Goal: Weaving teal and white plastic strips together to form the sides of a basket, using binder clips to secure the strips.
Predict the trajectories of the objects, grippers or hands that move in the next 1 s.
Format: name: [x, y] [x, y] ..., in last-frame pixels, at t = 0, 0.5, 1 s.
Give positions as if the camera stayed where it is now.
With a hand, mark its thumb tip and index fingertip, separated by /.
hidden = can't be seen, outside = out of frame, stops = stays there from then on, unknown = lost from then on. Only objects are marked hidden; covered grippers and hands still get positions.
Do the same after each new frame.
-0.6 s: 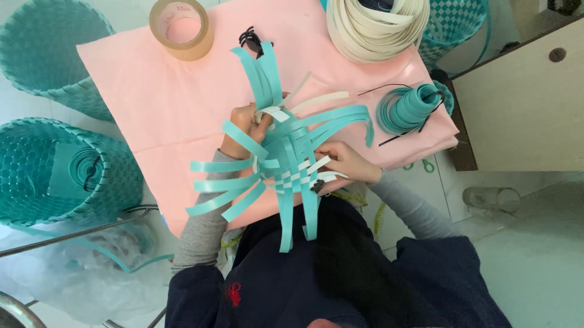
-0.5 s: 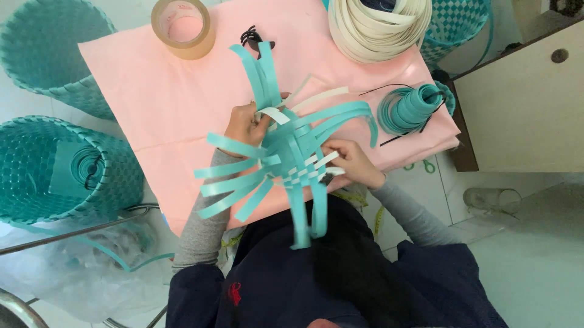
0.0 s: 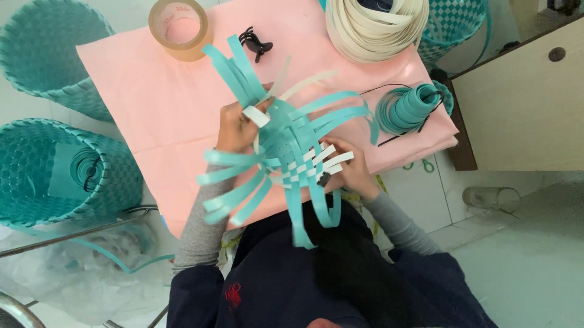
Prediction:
left hand: [269, 103]/[268, 109] [262, 102]/[257, 113] [265, 100]/[268, 98]
right hand: [323, 145]/[320, 142] [316, 141]/[322, 156] [342, 126]/[345, 142]

